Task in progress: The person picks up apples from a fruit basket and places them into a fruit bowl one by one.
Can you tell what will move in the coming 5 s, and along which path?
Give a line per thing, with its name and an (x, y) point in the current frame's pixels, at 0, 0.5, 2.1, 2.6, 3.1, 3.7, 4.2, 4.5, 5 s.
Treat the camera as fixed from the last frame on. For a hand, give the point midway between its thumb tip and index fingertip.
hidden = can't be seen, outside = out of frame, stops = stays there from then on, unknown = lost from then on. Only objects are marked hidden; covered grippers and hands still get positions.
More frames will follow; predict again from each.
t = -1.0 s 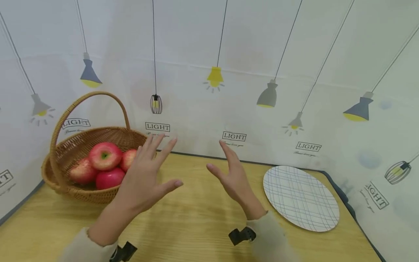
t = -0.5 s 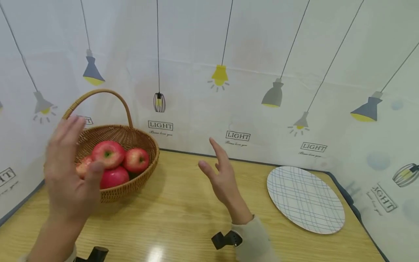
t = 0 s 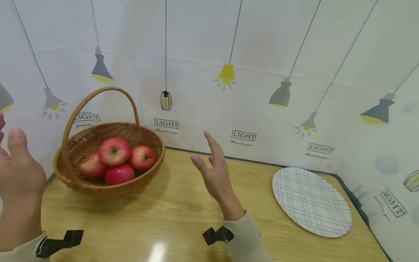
wicker basket with handle: (109, 159) (109, 159) (112, 159) (118, 159) (128, 160) (148, 160) (161, 161) (166, 162) (178, 164)
red-yellow apple: (115, 151) (115, 151) (116, 151) (123, 151) (133, 151) (152, 152) (165, 153) (170, 155) (180, 157)
red-yellow apple: (142, 158) (142, 158) (143, 158) (147, 159) (157, 159) (174, 160) (186, 161) (191, 161) (202, 162)
deep red apple: (120, 175) (120, 175) (120, 174) (125, 175) (135, 175) (153, 176) (166, 178) (171, 179) (183, 182)
right hand: (200, 140) (191, 130) (162, 154) (167, 155) (176, 156) (194, 158) (205, 159) (210, 160) (222, 163)

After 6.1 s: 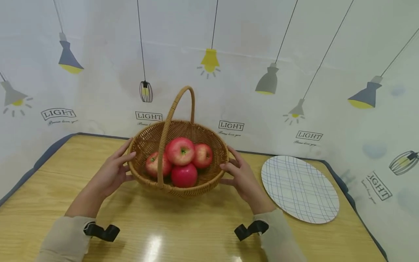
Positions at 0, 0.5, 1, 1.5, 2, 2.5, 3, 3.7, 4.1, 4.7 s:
red-yellow apple: (181, 151) (180, 151) (180, 151) (180, 151) (180, 151) (180, 151) (178, 151) (178, 151) (187, 146) (214, 141)
right hand: (224, 154) (226, 151) (227, 147) (212, 141) (197, 138) (179, 142) (175, 147) (177, 150) (184, 143) (211, 137)

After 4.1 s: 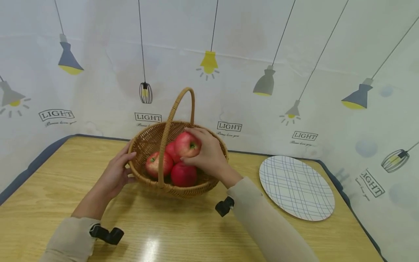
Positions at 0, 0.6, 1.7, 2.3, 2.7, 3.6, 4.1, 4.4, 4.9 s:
red-yellow apple: (187, 146) (213, 141) (266, 144) (274, 152) (275, 156) (274, 160) stops
right hand: (184, 143) (211, 136) (265, 137) (272, 145) (273, 149) (272, 153) (273, 152) (273, 152) (274, 149)

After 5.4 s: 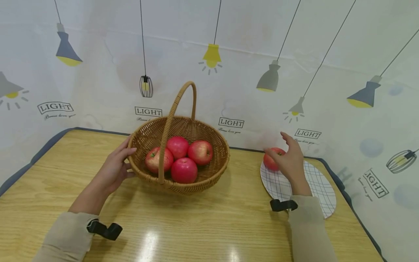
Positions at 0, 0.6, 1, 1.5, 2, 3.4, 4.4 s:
right hand: (270, 139) (252, 137) (238, 138) (220, 135) (202, 137) (194, 146) (195, 150)

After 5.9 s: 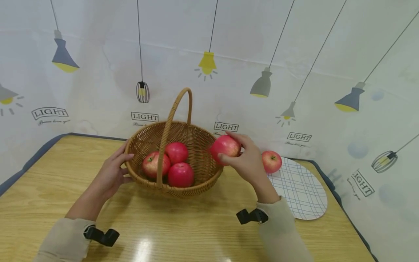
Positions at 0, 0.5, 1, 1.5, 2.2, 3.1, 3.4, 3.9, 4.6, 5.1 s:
red-yellow apple: (225, 150) (254, 156) (273, 164) (290, 169) (295, 175) (293, 176) (294, 175) (295, 171) stops
right hand: (222, 142) (250, 150) (269, 155) (285, 159) (288, 166) (287, 168) (288, 167) (289, 165) (288, 162) (290, 156)

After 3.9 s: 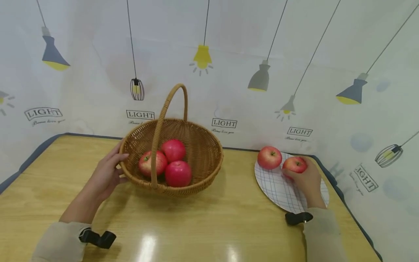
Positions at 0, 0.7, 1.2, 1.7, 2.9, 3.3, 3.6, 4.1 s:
right hand: (289, 161) (288, 158) (291, 152) (258, 141) (177, 146) (171, 156) (171, 163) (175, 172)

